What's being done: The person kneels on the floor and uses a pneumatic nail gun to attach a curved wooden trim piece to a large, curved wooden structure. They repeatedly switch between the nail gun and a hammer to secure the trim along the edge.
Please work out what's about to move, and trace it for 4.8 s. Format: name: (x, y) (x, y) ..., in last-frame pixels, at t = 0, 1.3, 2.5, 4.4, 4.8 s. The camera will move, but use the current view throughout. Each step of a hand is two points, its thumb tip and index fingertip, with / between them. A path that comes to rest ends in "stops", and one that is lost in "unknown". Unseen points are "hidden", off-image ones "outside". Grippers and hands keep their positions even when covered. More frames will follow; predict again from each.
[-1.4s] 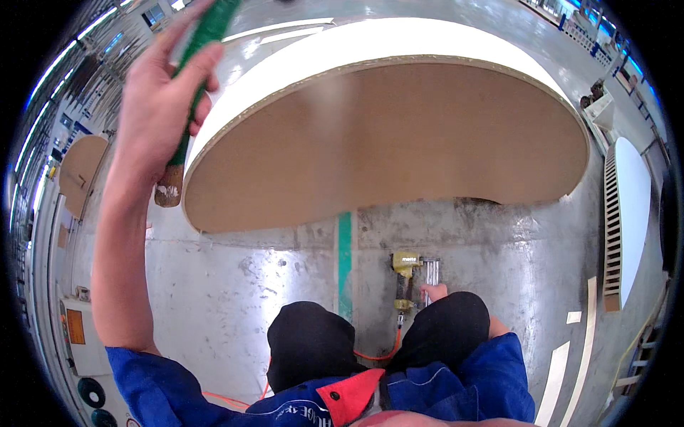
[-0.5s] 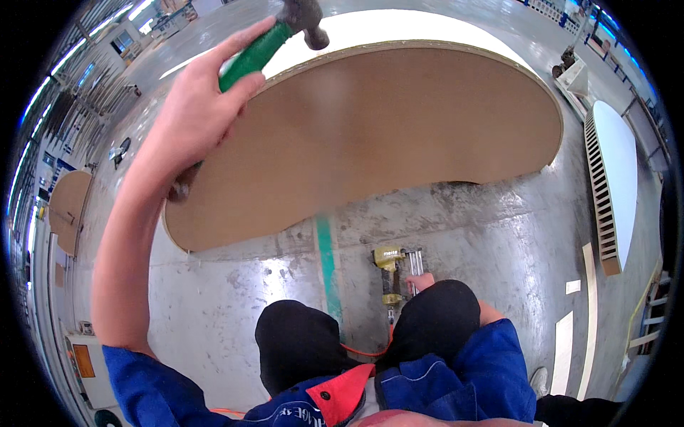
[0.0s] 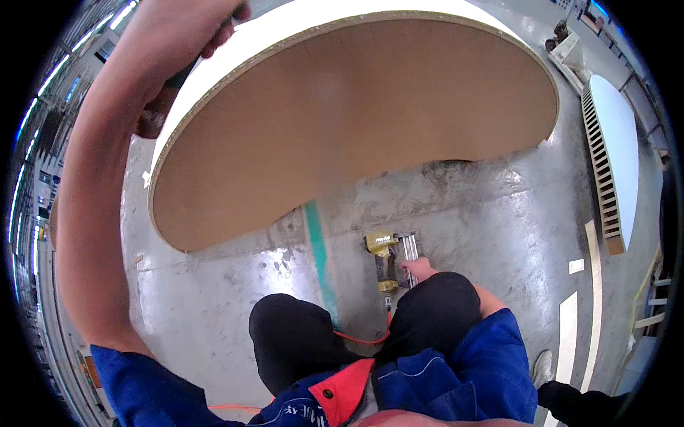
claw hammer with green handle: (176, 80) (302, 294) (276, 284) (208, 292) (208, 292)
yellow pneumatic nail gun with orange hose: (390, 258) (383, 247) (365, 235) (115, 169) (126, 155)
left hand: outside (297, 303)/(292, 292) (266, 293)/(255, 278) (96, 165)/(102, 182) (112, 135)/(125, 140)
right hand: (400, 266)/(403, 271) (392, 252)/(402, 256) (359, 233)/(372, 239) (150, 166)/(146, 186) (157, 149)/(151, 168)

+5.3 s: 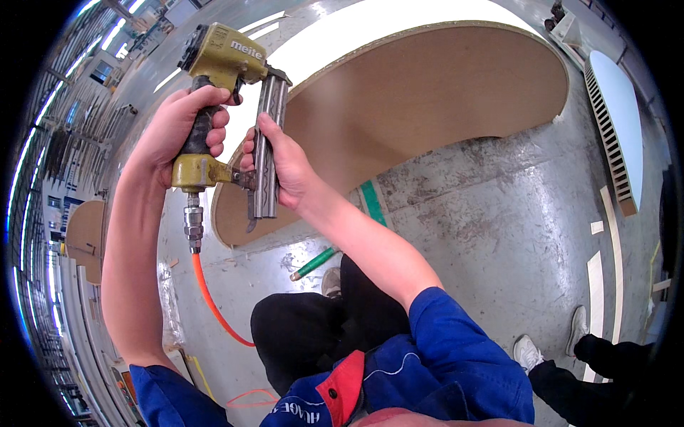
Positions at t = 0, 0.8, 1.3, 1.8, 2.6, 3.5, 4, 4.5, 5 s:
claw hammer with green handle: (317, 260) (317, 258) (331, 252) (240, 168) (243, 108) (258, 135) (257, 139) (203, 126) (213, 104)
yellow pneumatic nail gun with orange hose: (227, 115) (391, 214) (433, 244) (438, 249) (435, 250) (427, 244) (428, 245) (439, 243) (435, 244)
left hand: (224, 90)/(232, 100) (322, 255)/(315, 236) (326, 265)/(326, 257) (250, 189)/(230, 146) (246, 123)/(241, 80) (269, 140)/(244, 109) (272, 139)/(250, 105) (214, 136)/(194, 98) (236, 109)/(216, 66)
right hand: (266, 113)/(251, 135) (402, 220)/(406, 225) (437, 254)/(436, 260) (438, 259)/(436, 266) (437, 256)/(433, 267) (427, 258)/(430, 268) (426, 263)/(431, 274) (425, 263)/(427, 272) (430, 262)/(434, 271)

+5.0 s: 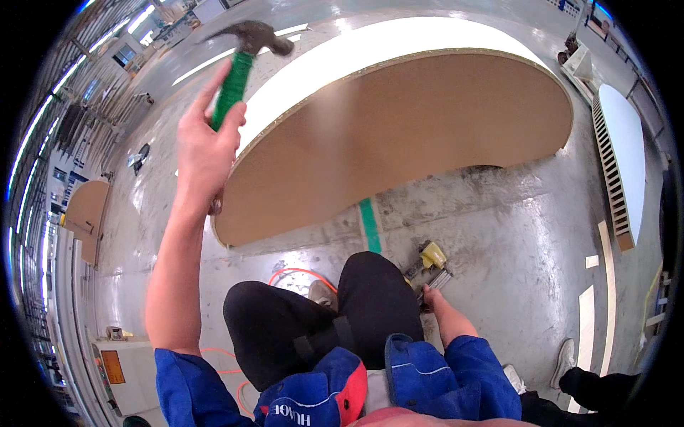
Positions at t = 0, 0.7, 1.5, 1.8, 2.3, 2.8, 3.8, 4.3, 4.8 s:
claw hammer with green handle: (228, 101) (248, 112) (220, 153) (224, 154) (228, 156) (325, 267) (332, 270) stops
yellow pneumatic nail gun with orange hose: (429, 267) (439, 266) (420, 270) (431, 271) (431, 274) (430, 281) (200, 136) (224, 125) (226, 125)
left hand: (247, 109)/(235, 68) (252, 123)/(249, 84) (233, 161)/(225, 126) (233, 163)/(224, 130) (235, 168)/(223, 135) (325, 272)/(330, 256) (178, 114)/(205, 116) (212, 102)/(232, 106) (215, 102)/(233, 105)
right hand: (422, 285)/(425, 294) (429, 282)/(430, 294) (421, 284)/(422, 297) (427, 284)/(427, 297) (426, 287)/(432, 297) (434, 297)/(436, 299) (231, 126)/(221, 142) (255, 120)/(244, 137) (256, 120)/(246, 138)

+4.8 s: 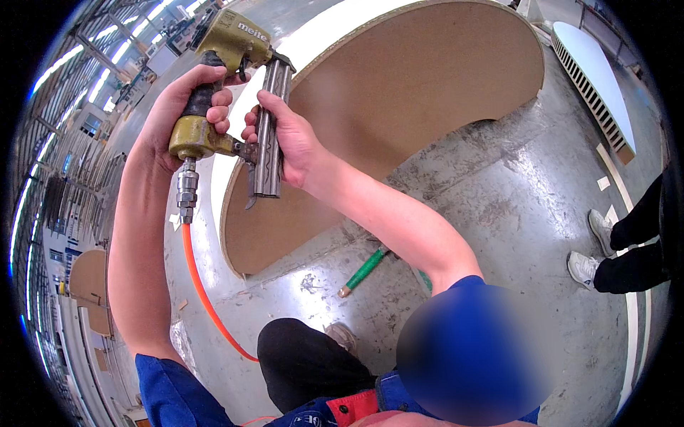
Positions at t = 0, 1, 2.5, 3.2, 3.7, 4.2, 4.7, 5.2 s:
claw hammer with green handle: (367, 268) (367, 268) (367, 268) (367, 268) (367, 268) (373, 264) (249, 181) (220, 111)
yellow pneumatic nail gun with orange hose: (232, 99) (225, 106) (202, 148) (201, 147) (353, 221) (459, 283) (439, 267) (438, 269)
left hand: (221, 65)/(238, 76) (212, 74)/(232, 83) (185, 129)/(209, 128) (182, 132)/(209, 128) (340, 263)/(338, 238) (369, 278)/(366, 271) (256, 198)/(240, 158) (226, 115)/(214, 81)
right hand: (265, 91)/(255, 113) (256, 98)/(250, 122) (229, 140)/(225, 167) (229, 138)/(227, 164) (377, 221)/(384, 221) (466, 288)/(467, 292) (447, 273)/(448, 278) (446, 278)/(448, 284)

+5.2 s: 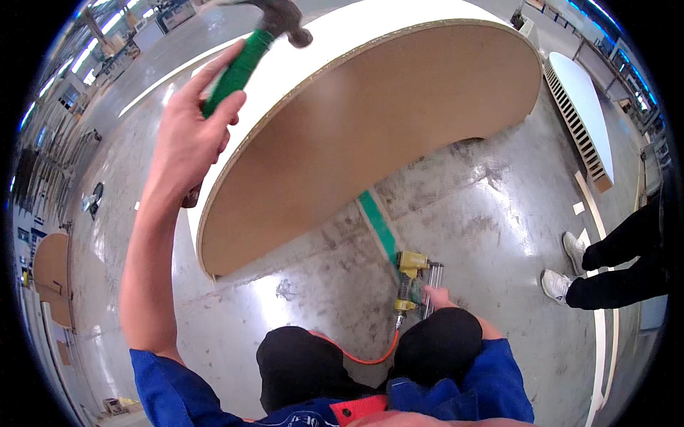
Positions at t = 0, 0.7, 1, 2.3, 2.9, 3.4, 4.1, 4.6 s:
claw hammer with green handle: (230, 85) (261, 47) (258, 79) (221, 119) (214, 196) (316, 325) (320, 332) (326, 330)
yellow pneumatic nail gun with orange hose: (416, 279) (416, 279) (415, 279) (418, 277) (413, 280) (411, 285) (406, 276) (411, 266)
left hand: (237, 91)/(228, 48) (277, 54)/(281, 15) (270, 91)/(269, 44) (232, 128)/(224, 80) (227, 209)/(203, 172) (320, 334)/(312, 335) (326, 342)/(316, 347) (333, 342)/(324, 345)
right hand: (424, 288)/(425, 294) (424, 286)/(426, 292) (422, 286)/(423, 292) (425, 286)/(426, 291) (422, 292)/(425, 294) (423, 293)/(424, 297) (419, 283)/(421, 289) (421, 274)/(422, 278)

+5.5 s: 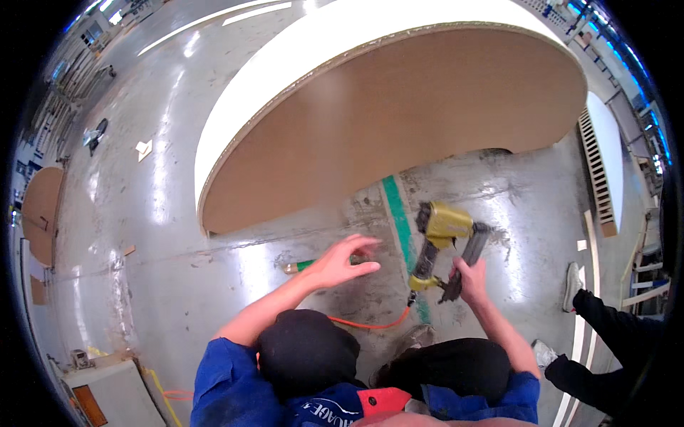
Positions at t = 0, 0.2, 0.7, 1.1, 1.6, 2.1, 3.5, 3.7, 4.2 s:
yellow pneumatic nail gun with orange hose: (445, 246) (407, 168) (212, 89) (242, 72) (250, 62) (217, 86) (201, 113) (196, 120) (195, 127)
left hand: (371, 273)/(372, 242) (377, 221)/(372, 179) (189, 66)/(208, 80) (239, 42)/(252, 60) (248, 34)/(259, 50) (209, 56)/(235, 67) (187, 91)/(213, 93) (178, 98)/(205, 98) (180, 106)/(205, 106)
right hand: (453, 262)/(454, 268) (421, 187)/(421, 195) (248, 92)/(246, 126) (270, 81)/(264, 110) (274, 76)/(269, 105) (245, 95)/(244, 124) (227, 115)/(229, 141) (220, 120)/(220, 148) (219, 126)/(220, 154)

